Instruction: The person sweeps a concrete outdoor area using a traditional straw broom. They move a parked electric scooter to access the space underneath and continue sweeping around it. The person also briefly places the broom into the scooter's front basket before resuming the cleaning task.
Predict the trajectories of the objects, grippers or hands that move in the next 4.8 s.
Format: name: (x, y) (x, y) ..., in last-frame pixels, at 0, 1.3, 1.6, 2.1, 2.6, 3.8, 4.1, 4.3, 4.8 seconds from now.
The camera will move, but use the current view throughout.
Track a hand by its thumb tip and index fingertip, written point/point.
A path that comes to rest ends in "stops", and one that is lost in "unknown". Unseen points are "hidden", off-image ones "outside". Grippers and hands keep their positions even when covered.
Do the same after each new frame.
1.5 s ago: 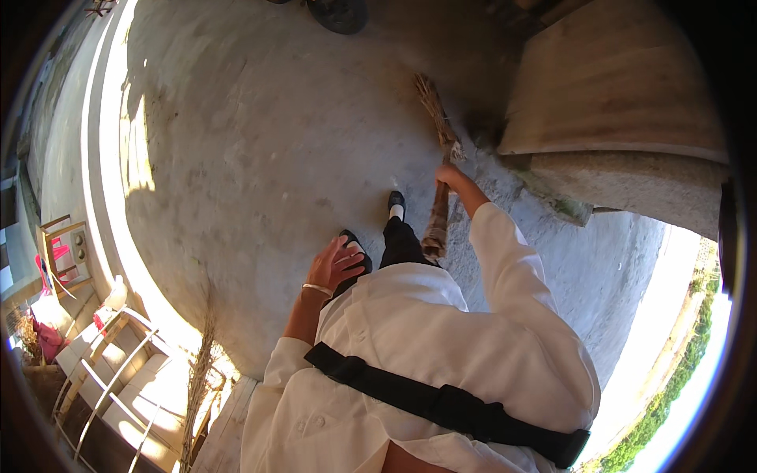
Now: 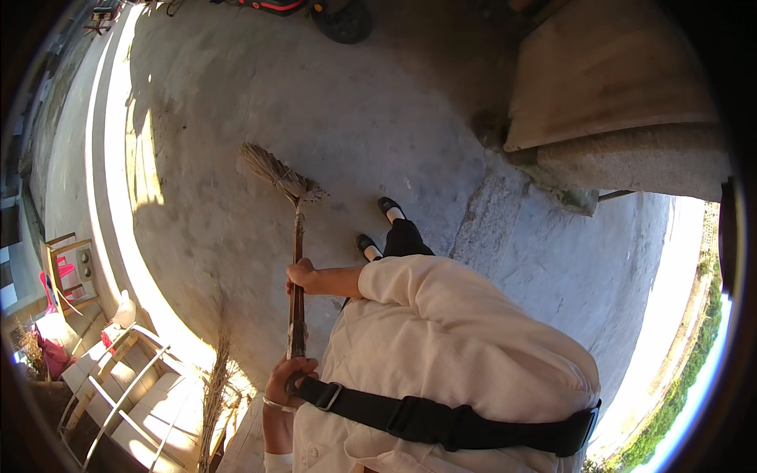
straw broom with wooden handle: (298, 225) (261, 66) (236, 83) (158, 84) (183, 29) (134, 63) (116, 72) (118, 56) (128, 48)
left hand: (300, 359)/(305, 347) (237, 122)/(239, 126) (189, 131)/(196, 135) (141, 107)/(145, 114) (163, 40)/(163, 44) (107, 81)/(109, 84) (99, 72)/(103, 75) (101, 60)/(107, 61) (115, 43)/(117, 42)
right hand: (288, 271)/(289, 275) (272, 109)/(273, 110) (250, 127)/(250, 126) (177, 115)/(180, 111) (201, 51)/(201, 49) (151, 87)/(148, 87) (128, 91)/(127, 89) (129, 74)/(129, 72) (144, 62)/(143, 63)

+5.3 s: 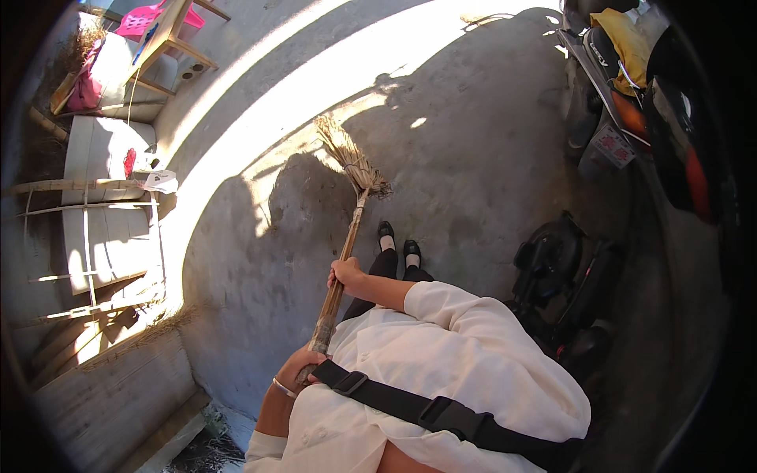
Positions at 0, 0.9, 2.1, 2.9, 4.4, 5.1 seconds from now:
straw broom with wooden handle: (356, 218) (400, 101) outside outside outside outside
left hand: (320, 354)/(331, 339) (323, 137)/(321, 141) outside outside outside outside
right hand: (332, 266)/(333, 269) (371, 143)/(374, 144) (445, 13)/(448, 13) outside outside outside

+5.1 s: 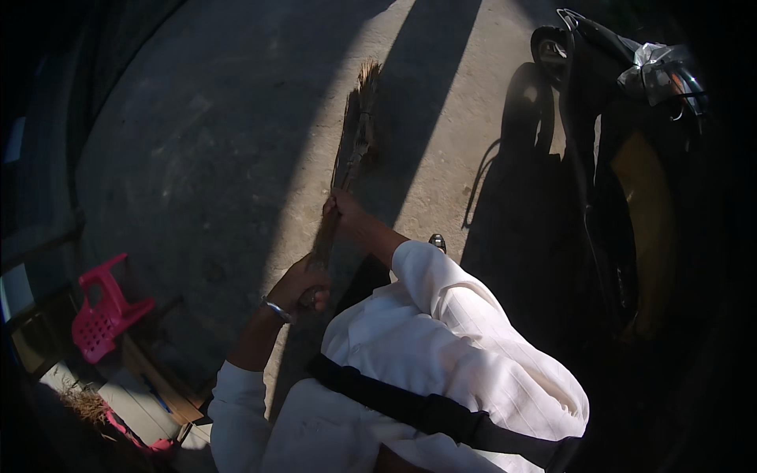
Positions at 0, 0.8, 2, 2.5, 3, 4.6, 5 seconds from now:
straw broom with wooden handle: (343, 177) (426, 117) outside outside outside outside outside
left hand: (331, 276)/(329, 262) (371, 152)/(365, 153) outside outside outside outside outside
right hand: (332, 189)/(333, 197) (399, 147)/(398, 147) (398, 17)/(396, 17) outside outside outside outside

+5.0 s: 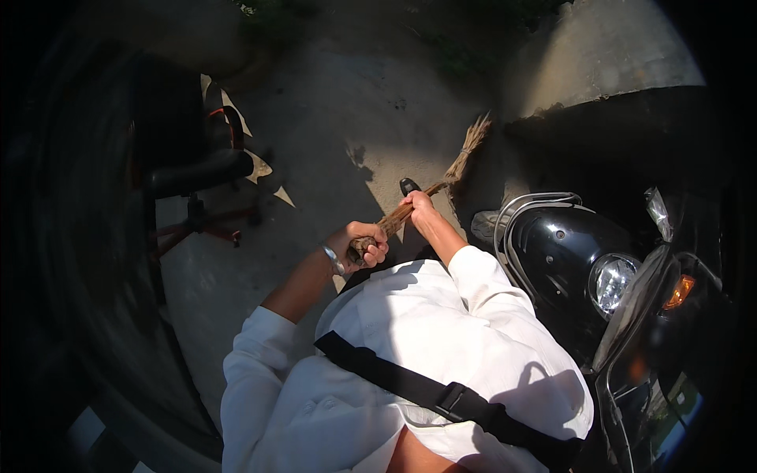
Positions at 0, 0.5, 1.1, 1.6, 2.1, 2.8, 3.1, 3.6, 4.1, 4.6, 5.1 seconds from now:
straw broom with wooden handle: (431, 192) (381, 130) (395, 112) (440, 59) (332, 102) (320, 16) (299, 31) (391, 33) (443, 49) (386, 146) (363, 242)
left hand: (383, 233)/(379, 239) (376, 241)/(373, 226) (456, 116)/(456, 121) (433, 126)/(433, 127) (395, 102)/(393, 107) (338, 2)/(336, 5) (319, 27)/(314, 35) (448, 20)/(452, 25) (437, 95)/(437, 99) (423, 198)/(430, 206) (375, 339)/(384, 342)
right hand: (410, 191)/(410, 192) (360, 161)/(364, 168) (387, 133)/(398, 133) (421, 85)/(422, 87) (328, 136)/(337, 133) (333, 41)/(341, 38) (313, 60)/(322, 59) (402, 51)/(415, 51) (428, 75)/(432, 76) (384, 164)/(388, 162) (370, 246)/(371, 247)

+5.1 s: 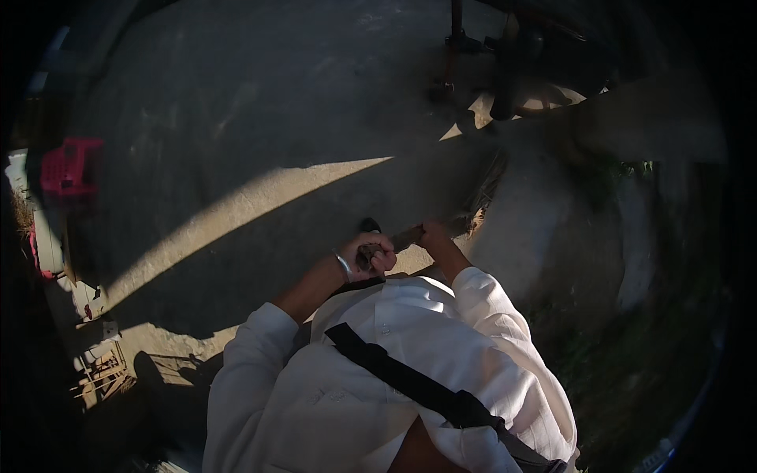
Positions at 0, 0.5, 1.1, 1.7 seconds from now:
straw broom with wooden handle: (453, 228) (342, 152) (285, 122) (271, 99)
left hand: (389, 244)/(384, 252) (315, 237)/(311, 239) (222, 170)/(232, 169) (182, 168)/(198, 165)
right hand: (416, 219)/(415, 220) (341, 170)/(343, 175) (278, 156)/(276, 156) (258, 139)/(255, 142)

